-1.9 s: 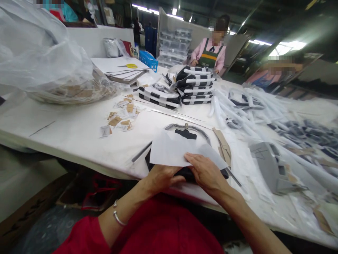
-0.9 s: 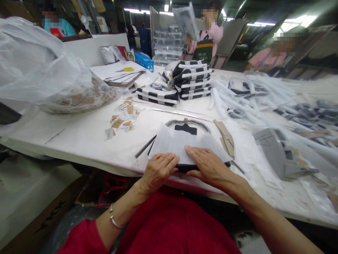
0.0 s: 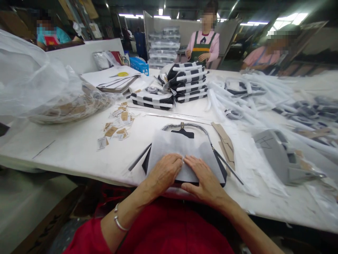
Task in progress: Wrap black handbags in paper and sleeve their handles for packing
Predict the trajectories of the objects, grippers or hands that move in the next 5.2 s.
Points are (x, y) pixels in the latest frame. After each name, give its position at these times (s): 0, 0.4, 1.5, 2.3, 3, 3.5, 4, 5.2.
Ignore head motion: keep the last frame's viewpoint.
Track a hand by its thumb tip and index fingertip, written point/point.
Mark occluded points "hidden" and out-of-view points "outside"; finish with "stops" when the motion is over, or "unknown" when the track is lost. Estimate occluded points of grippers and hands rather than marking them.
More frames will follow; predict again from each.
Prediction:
left hand: (181, 167)/(182, 167) (180, 168)/(184, 164) (177, 159)/(181, 159) (179, 150)/(178, 150) (182, 146)/(178, 146) (183, 143)/(179, 147) (183, 144)/(178, 147) (189, 158)/(187, 153)
right hand: (184, 184)/(183, 160) (183, 185)/(182, 163) (182, 159)/(179, 148) (186, 149)/(183, 145) (185, 148)/(187, 147) (190, 151)/(183, 146) (190, 147)/(188, 148) (183, 127)/(185, 131)

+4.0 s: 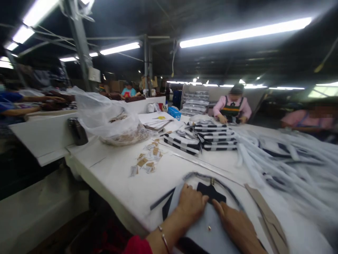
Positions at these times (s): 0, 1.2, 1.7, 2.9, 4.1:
black handbag with metal clasp: (208, 227) (212, 230) (207, 232) (210, 231) (214, 231)
left hand: (208, 198)/(201, 201) (215, 221)/(212, 214) (211, 219)/(209, 217) (208, 252)/(213, 249) (207, 231)/(211, 231)
right hand: (217, 207)/(214, 207) (209, 177)/(211, 183) (210, 208)/(210, 208) (215, 242)/(212, 227) (213, 238)/(211, 219)

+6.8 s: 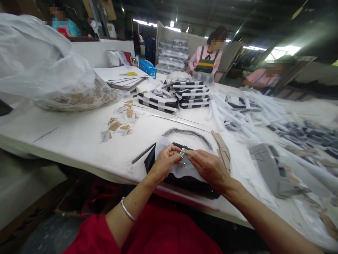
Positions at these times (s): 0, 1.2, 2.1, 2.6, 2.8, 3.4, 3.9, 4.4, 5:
left hand: (183, 156)/(181, 152) (187, 151)/(187, 159) (184, 157)/(182, 161) (183, 156)/(182, 161) (182, 158)/(182, 162) (182, 157)/(184, 161) (185, 159)/(186, 156) (182, 162)/(183, 152) (181, 162)/(183, 157)
right hand: (191, 159)/(184, 154) (188, 160)/(184, 159) (187, 165)/(183, 169) unknown

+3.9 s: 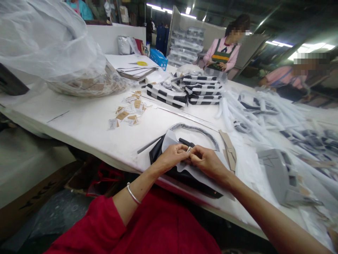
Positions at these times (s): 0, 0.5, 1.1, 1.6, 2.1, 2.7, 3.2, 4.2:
black handbag with metal clasp: (187, 167) (187, 161) (188, 163) (191, 161) (191, 162) (189, 162) (190, 161) (193, 162)
left hand: (191, 154)/(192, 151) (187, 157)/(189, 147) (186, 157)/(189, 152) (186, 156)/(189, 151) (185, 157)/(190, 150) (189, 158)/(192, 155) (187, 154)/(189, 153) (166, 214)/(177, 197)
right hand: (192, 155)/(192, 158) (192, 156)/(189, 158) (192, 156)/(191, 159) (194, 154)/(191, 153) (193, 156)/(189, 159) (194, 156)/(190, 158) (190, 154)/(196, 150) (192, 158)/(192, 148)

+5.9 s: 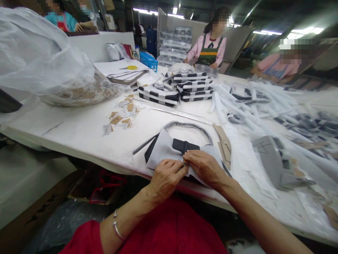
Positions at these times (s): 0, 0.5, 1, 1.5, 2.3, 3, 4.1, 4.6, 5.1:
black handbag with metal clasp: (185, 159) (183, 158) (184, 158) (185, 160) (184, 159) (185, 159) (185, 159) (187, 146) (187, 149)
white wrapping paper sheet: (185, 158) (183, 156) (181, 156) (184, 158) (184, 157) (184, 157) (185, 156) (187, 144) (186, 146)
left hand: (184, 173)/(189, 168) (183, 169)/(181, 160) (171, 157)/(174, 145) (181, 160)/(188, 162) (183, 159)/(182, 163) (183, 161)/(183, 165) (177, 169)/(182, 153) (171, 150)/(185, 145) (174, 154)/(184, 147)
right hand: (188, 161)/(181, 162) (183, 160)/(182, 162) (181, 167)/(181, 162) (189, 178)/(183, 160) (188, 178)/(182, 166) (184, 177)/(180, 166) (193, 169)/(185, 157) (203, 156)/(189, 147) (189, 142)/(188, 128)

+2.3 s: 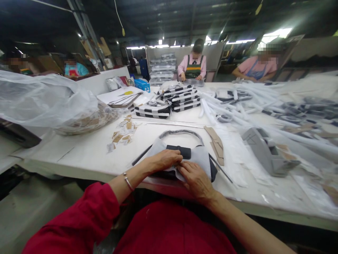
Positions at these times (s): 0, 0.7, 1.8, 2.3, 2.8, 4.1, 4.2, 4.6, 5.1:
black handbag with metal clasp: (178, 162) (179, 162) (177, 161) (179, 150) stops
white wrapping paper sheet: (177, 160) (178, 160) (177, 158) (179, 148) stops
left hand: (177, 162)/(176, 166) (177, 163)/(177, 167) (171, 171)/(174, 156) (166, 156)/(177, 150) (169, 159)/(177, 151) (176, 157)/(177, 146) (175, 158)/(178, 146) (175, 157)/(178, 146) (177, 161)/(184, 153)
right hand: (184, 179)/(176, 168) (181, 179)/(175, 169) (186, 169)/(176, 159) (194, 156)/(181, 150) (178, 145)/(177, 134) (180, 155)/(180, 142) (180, 153)/(180, 140) (188, 148)/(188, 139) (191, 149)/(189, 140)

